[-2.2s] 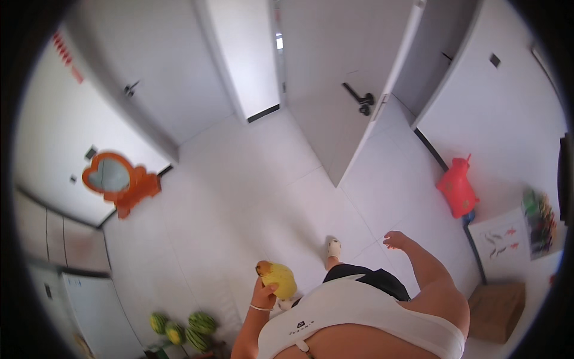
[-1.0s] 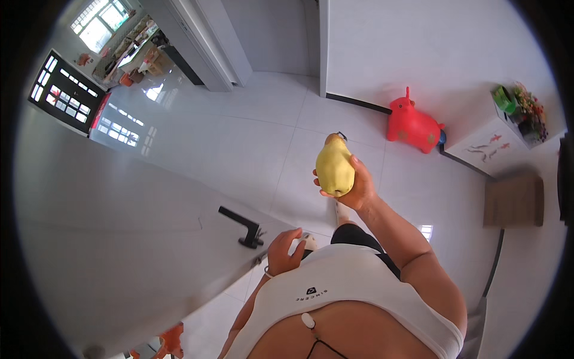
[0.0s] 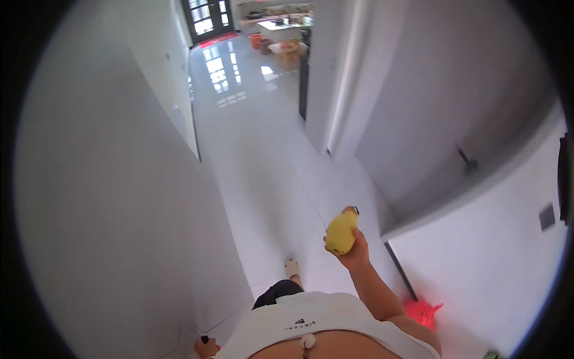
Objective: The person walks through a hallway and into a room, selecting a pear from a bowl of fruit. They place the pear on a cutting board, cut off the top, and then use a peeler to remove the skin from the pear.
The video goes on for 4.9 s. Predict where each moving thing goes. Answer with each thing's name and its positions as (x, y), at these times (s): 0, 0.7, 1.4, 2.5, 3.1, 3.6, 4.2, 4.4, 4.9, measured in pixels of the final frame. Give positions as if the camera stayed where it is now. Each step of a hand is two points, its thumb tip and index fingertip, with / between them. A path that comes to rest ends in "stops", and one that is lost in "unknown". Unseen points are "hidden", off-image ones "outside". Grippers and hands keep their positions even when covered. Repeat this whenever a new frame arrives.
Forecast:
yellow pear: (342, 232) (303, 145) (259, 2) (250, 25) (250, 26) (245, 24) (251, 18) (253, 16) (256, 14)
white door with black handle: (117, 233) (114, 163) (132, 173) hidden hidden hidden hidden hidden hidden
left hand: (212, 339)/(211, 339) (248, 192)/(243, 192) (231, 178)/(226, 183) (218, 105)/(215, 109) (246, 25)/(247, 24) (239, 22)/(240, 21) (247, 16)/(247, 17) (249, 15)/(250, 15) (255, 12)/(257, 15)
right hand: (357, 227)/(339, 221) (308, 138)/(300, 145) (270, 1)/(252, 2) (254, 21)/(248, 26) (250, 24)/(249, 28) (243, 23)/(244, 27) (250, 17)/(251, 20) (252, 15)/(253, 18) (256, 12)/(258, 15)

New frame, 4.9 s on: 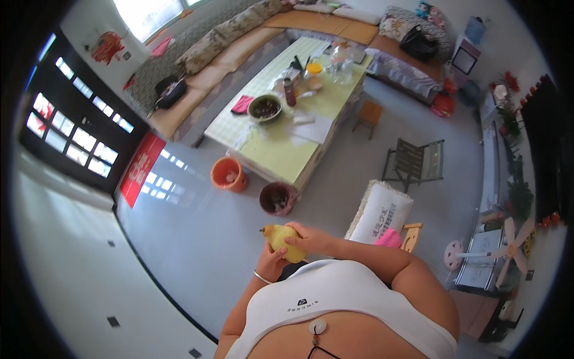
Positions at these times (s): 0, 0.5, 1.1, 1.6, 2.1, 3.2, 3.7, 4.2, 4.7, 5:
yellow pear: (284, 242) (284, 194) (307, 142) (322, 104) (331, 90) (347, 90) (346, 103) (353, 94) (383, 93) (364, 99)
large clear plastic bottle: (340, 63) (340, 63) (340, 63) (340, 63) (340, 63) (342, 57) (368, 46) (392, 76) (385, 89) (381, 91)
left hand: (283, 247)/(286, 234) (278, 190)/(291, 190) (305, 134)/(310, 140) (321, 97)/(324, 105) (331, 84)/(332, 92) (347, 85)/(345, 92) (345, 97)/(344, 105) (353, 89)/(350, 96) (383, 89)/(379, 97) (368, 96)/(359, 101)
right hand: (286, 241)/(285, 228) (376, 212)/(381, 209) (407, 196)/(406, 201) (419, 170)/(419, 176) (422, 134)/(423, 139) (349, 53)/(344, 51) (378, 30)/(379, 32) (394, 77)/(395, 78) (390, 89)/(390, 90) (385, 94)/(386, 95)

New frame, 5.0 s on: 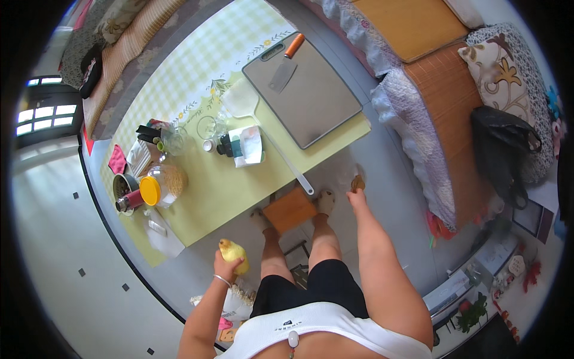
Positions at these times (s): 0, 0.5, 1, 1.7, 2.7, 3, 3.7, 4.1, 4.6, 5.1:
yellow pear: (233, 256) (223, 215) (222, 210) (224, 209) (223, 271) (230, 279) (195, 253) (187, 248) (209, 231) (215, 227)
steel cutting board: (301, 91) (301, 91) (295, 91) (303, 95) (259, 223) (252, 213) (234, 215) (218, 211) (213, 212) (213, 212)
orange-handled knife: (287, 62) (287, 62) (287, 62) (287, 62) (287, 62) (287, 62) (287, 62) (287, 62) (240, 191) (236, 217)
left hand: (240, 259)/(227, 251) (228, 213)/(215, 209) (228, 208)/(216, 206) (231, 206)/(217, 205) (222, 272)/(223, 263) (225, 283)/(232, 270) (195, 257)/(193, 245) (188, 251)/(185, 240) (216, 240)/(202, 230) (221, 235)/(206, 224)
right hand: (347, 192)/(351, 190) (364, 160)/(368, 157) (346, 88)/(351, 94) (351, 83)/(357, 98) (302, 220)/(305, 230) (288, 222)/(292, 227) (249, 242)/(250, 246) (222, 244)/(227, 246) (240, 211)/(236, 201) (230, 236)/(231, 227)

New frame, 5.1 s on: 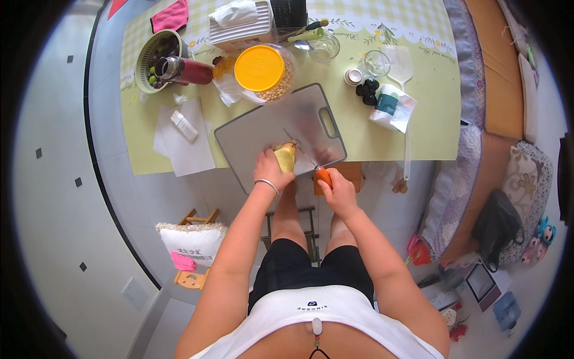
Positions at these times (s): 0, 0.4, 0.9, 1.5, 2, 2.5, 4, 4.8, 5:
yellow pear: (284, 159) (285, 158) (285, 158) (286, 157) (285, 156) (283, 155) (285, 156) (274, 160) (267, 151)
orange-handled knife: (309, 159) (301, 158) (299, 155) (303, 159) (294, 152) (291, 151) (295, 151) (300, 147) (301, 144)
left hand: (289, 172)/(272, 149) (289, 172)/(273, 146) (290, 173)/(274, 147) (289, 173)/(273, 146) (289, 171)/(273, 147) (287, 170)/(272, 147) (289, 169)/(275, 148) (283, 173)/(266, 151) (274, 152)/(260, 147)
right hand: (320, 181)/(326, 172) (317, 182)/(322, 168) (313, 178)/(318, 167) (315, 180)/(322, 173) (308, 172)/(315, 167) (307, 171)/(313, 164) (303, 169)/(316, 171) (312, 167)/(316, 172) (310, 167)/(314, 174)

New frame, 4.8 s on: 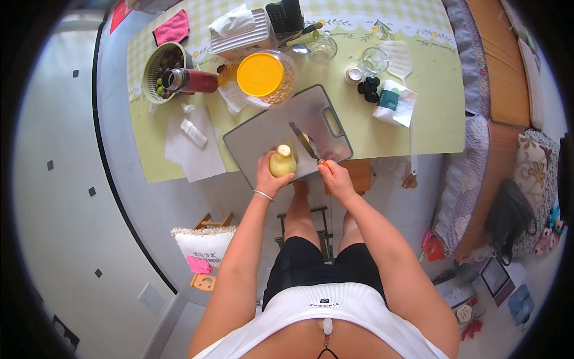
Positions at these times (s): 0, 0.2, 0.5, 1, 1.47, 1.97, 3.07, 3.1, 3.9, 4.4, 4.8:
yellow pear: (283, 162) (274, 153) (279, 148) (281, 148) (284, 147) (284, 146) (285, 145) (285, 144) (286, 144) (286, 141) (279, 140)
orange-handled knife: (309, 147) (307, 145) (303, 159) (291, 168) (292, 165) (281, 154) (294, 159) (294, 158) (299, 159) (294, 152) (298, 164)
left hand: (292, 174)/(274, 153) (282, 154)/(268, 149) (278, 149)/(271, 144) (280, 151)/(272, 141) (285, 151)/(274, 140) (286, 151)/(274, 140) (286, 146)/(276, 136) (285, 146)/(276, 136) (282, 142)/(281, 136) (282, 135)/(269, 131) (269, 132)/(273, 127)
right hand: (320, 166)/(324, 171) (317, 166)/(322, 173) (311, 174)/(316, 178) (297, 178)/(306, 177) (297, 177)/(309, 176) (292, 171)/(306, 171) (300, 173)/(312, 173) (300, 173)/(312, 173) (305, 174)/(315, 174) (301, 168)/(311, 171) (304, 179)/(315, 178)

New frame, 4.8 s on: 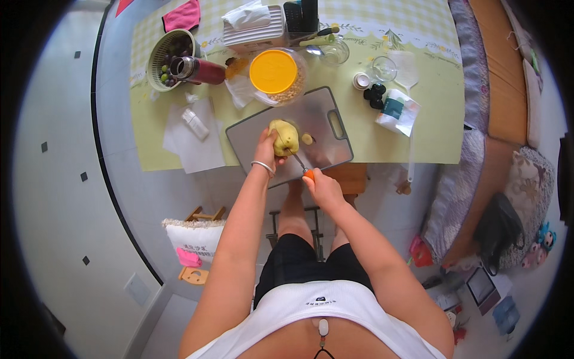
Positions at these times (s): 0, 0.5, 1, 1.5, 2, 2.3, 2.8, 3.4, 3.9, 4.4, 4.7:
yellow pear: (283, 138) (278, 142) (263, 146) stops
orange-handled knife: (300, 163) (291, 137) (306, 157) (349, 134) stops
left hand: (274, 129)/(276, 125) (270, 135)/(276, 130) (243, 146)/(254, 148) (244, 168)/(249, 166) (255, 171)/(253, 168) (250, 177)/(249, 171) (256, 235)/(256, 232) (295, 224)/(293, 213) (289, 216)/(298, 202) (289, 211)/(294, 197) (289, 199)/(289, 188)
right hand: (304, 178)/(315, 178) (298, 152)/(306, 153) (318, 178)/(324, 172) (352, 159)/(359, 148) (352, 158)/(363, 145) (358, 164)/(371, 153) (376, 186)/(381, 178) (321, 195)/(324, 194) (299, 189)/(299, 183) (300, 187)/(300, 177) (306, 182)/(307, 180)

